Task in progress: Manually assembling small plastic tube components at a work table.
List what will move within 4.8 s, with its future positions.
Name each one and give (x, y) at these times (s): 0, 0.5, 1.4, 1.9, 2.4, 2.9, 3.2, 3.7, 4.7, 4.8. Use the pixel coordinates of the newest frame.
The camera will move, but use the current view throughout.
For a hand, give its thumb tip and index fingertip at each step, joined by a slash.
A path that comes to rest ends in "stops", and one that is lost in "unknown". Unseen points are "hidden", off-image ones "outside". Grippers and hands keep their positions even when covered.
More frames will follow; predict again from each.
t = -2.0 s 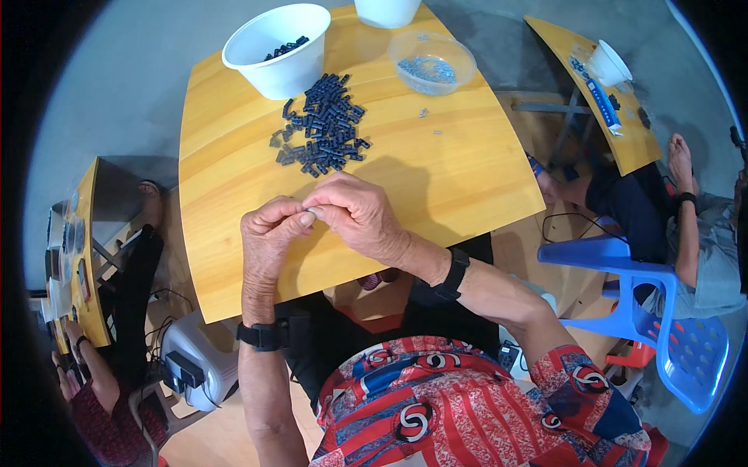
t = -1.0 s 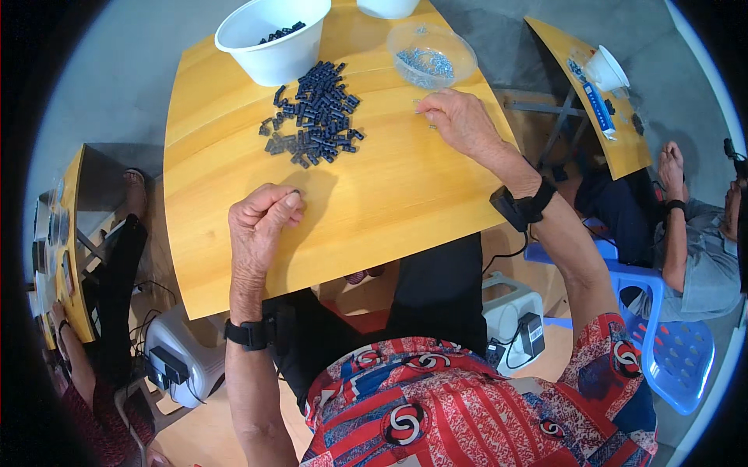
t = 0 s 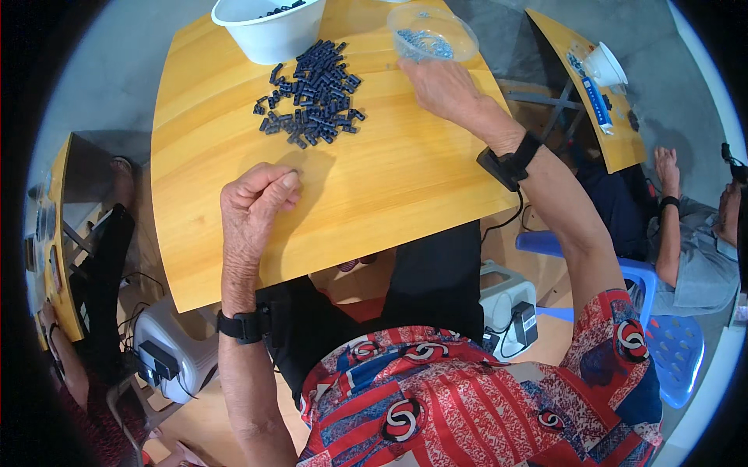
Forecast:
small black plastic tube: (297, 172) (300, 172) (299, 167) (292, 164) (349, 194) (347, 201) (350, 200) (349, 199) hidden hidden
tiny metal spring: hidden hidden hidden hidden (369, 187) (349, 197) (348, 199) hidden hidden hidden
left hand: (289, 180)/(295, 180) (293, 180)/(299, 182) (292, 178)/(299, 179) (283, 175)/(291, 171) (342, 203)/(349, 195) (339, 212)/(347, 205) (341, 209)/(349, 203) (342, 209)/(349, 204) (337, 205)/(347, 207) (335, 202)/(346, 203)
right hand: (422, 80)/(407, 67) (372, 73)/(370, 63) (370, 79)/(372, 77) (372, 188)/(364, 184) (375, 184)/(367, 183) (352, 195)/(347, 184) (351, 191)/(343, 181) (351, 191)/(341, 181) (339, 194)/(345, 190) (339, 193)/(346, 189)

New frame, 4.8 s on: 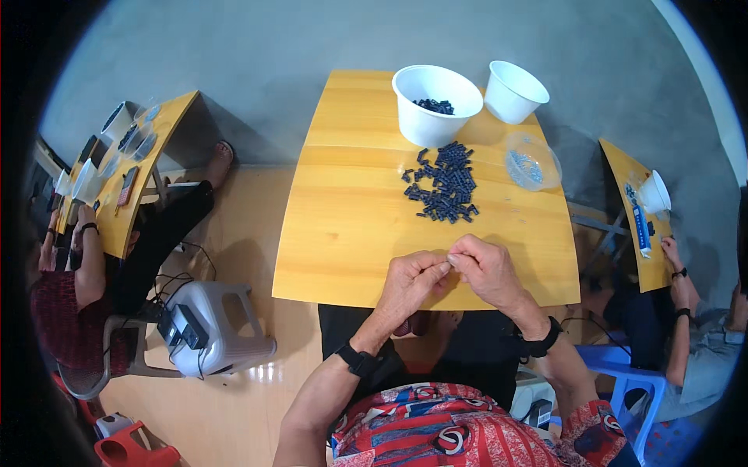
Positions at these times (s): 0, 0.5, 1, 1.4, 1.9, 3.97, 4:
small black plastic tube: hidden (445, 258) (446, 252) (443, 255) hidden (419, 238) (419, 238)
left hand: (445, 266)/(450, 270) (438, 259)/(445, 265) (439, 256)/(446, 257) (438, 259)/(445, 261) (441, 278)/(448, 278) (411, 241)/(419, 239) (413, 243)/(421, 240)
right hand: (451, 260)/(455, 260) (457, 262)/(455, 257) (454, 262)/(457, 249) (453, 265)/(458, 258) (457, 287)/(458, 284) (441, 230)/(432, 237) (442, 230)/(432, 238)

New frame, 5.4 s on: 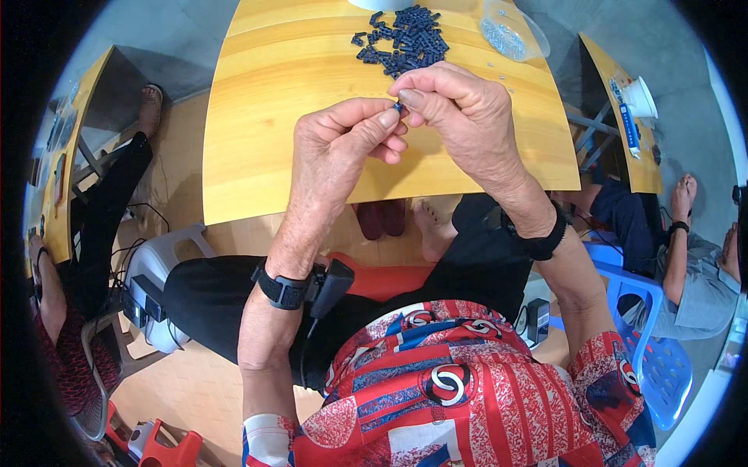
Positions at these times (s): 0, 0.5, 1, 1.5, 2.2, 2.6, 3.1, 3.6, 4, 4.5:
small black plastic tube: (397, 107) (387, 106) (389, 94) (405, 107) (414, 104) hidden hidden hidden hidden hidden
tiny metal spring: (399, 100) (393, 93) (389, 87) (401, 91) (417, 97) hidden hidden hidden hidden hidden
left hand: (390, 116)/(400, 113) (383, 110)/(394, 111) (379, 103)/(392, 104) (390, 114)/(401, 109) (405, 115)/(416, 118) (404, 128)/(418, 131) (415, 137)/(427, 141) (455, 173)/(461, 178) (459, 175)/(464, 180) (496, 212)/(494, 219)
right hand: (407, 95)/(399, 93) (393, 97)/(389, 95) (396, 105)/(391, 72) (407, 125)/(423, 112) (415, 125)/(425, 105) (416, 141)/(431, 134) (424, 151)/(446, 147) (452, 198)/(475, 195) (464, 193)/(488, 186) (487, 227)/(503, 223)

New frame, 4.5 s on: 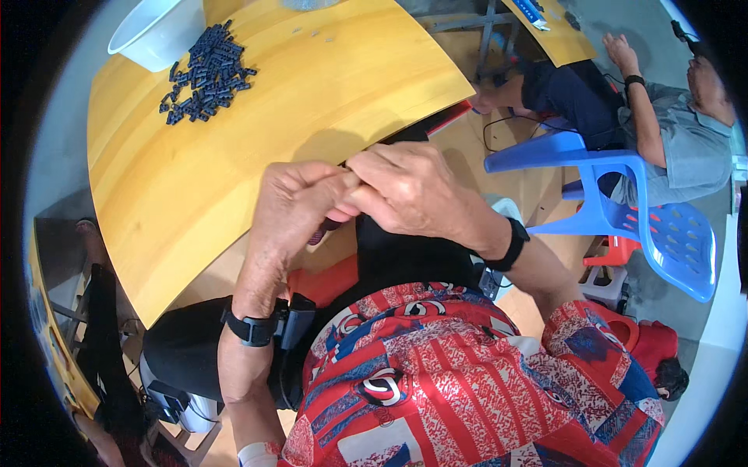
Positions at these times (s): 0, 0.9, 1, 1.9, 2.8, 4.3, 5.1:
small black plastic tube: hidden hidden hidden (229, 98) (239, 144) stops
left hand: (350, 182)/(357, 188) (230, 158)/(241, 153) (229, 156)/(238, 151) (208, 144)/(218, 132) (236, 150)/(238, 141) (228, 159)/(232, 147) (233, 152)/(241, 145)
right hand: (350, 203)/(369, 187) (480, 38)/(472, 31) (409, 26)/(399, 21) (234, 90)/(225, 91) (252, 134)/(235, 133) (234, 110)/(233, 121) (228, 131)/(228, 137)

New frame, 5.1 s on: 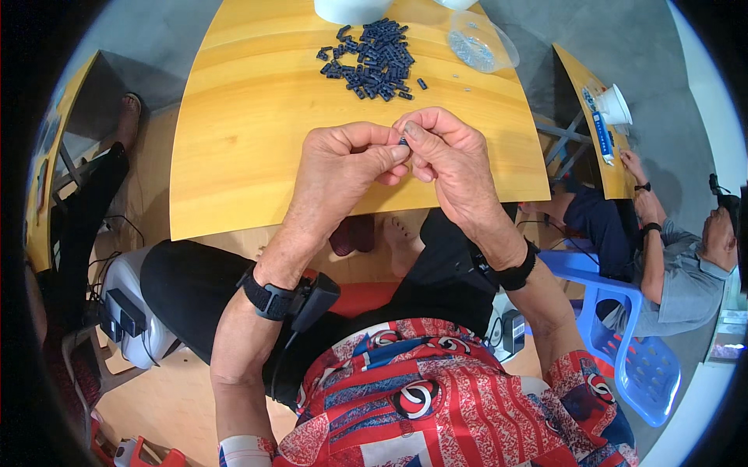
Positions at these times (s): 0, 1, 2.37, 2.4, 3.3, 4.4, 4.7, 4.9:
small black plastic tube: (403, 142) (399, 138) hidden hidden (366, 146) (354, 153) (353, 154) (358, 151)
small black plastic tube: hidden hidden hidden hidden hidden (394, 134) (394, 134) (427, 148)
left hand: (399, 147)/(403, 146) (394, 147)/(395, 142) (392, 160)/(396, 161) (389, 161)/(394, 163) (359, 153)/(363, 149) (347, 158)/(351, 155) stops
right hand: (408, 129)/(399, 132) (415, 141)/(408, 132) (412, 162)/(407, 157) (409, 166)/(404, 161) (422, 80)/(421, 80) (382, 78)/(374, 73) (418, 100)/(414, 89) (429, 156)/(425, 143)

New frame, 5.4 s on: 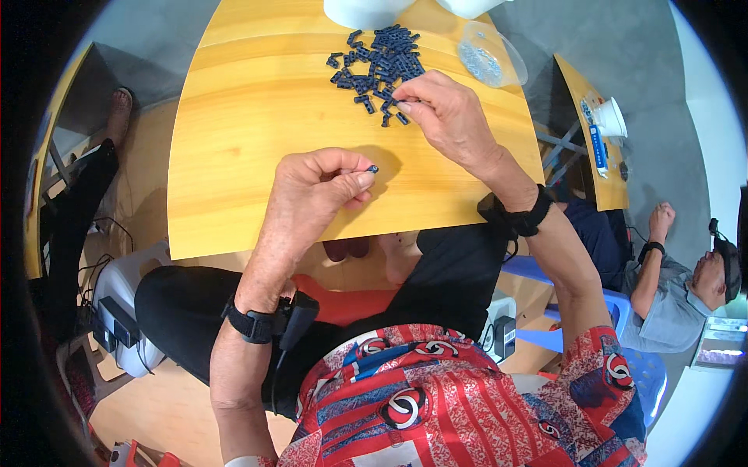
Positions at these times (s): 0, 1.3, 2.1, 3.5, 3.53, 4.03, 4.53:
thin black plastic insert: hidden (388, 131) (391, 158) (381, 163) (381, 163) (377, 150) hidden
right hand: (406, 108)/(402, 98) (396, 132)/(395, 124) (404, 159)/(394, 154) (391, 160)/(383, 161) (390, 160)/(383, 160) (393, 155)/(386, 143) (386, 163)/(377, 150)

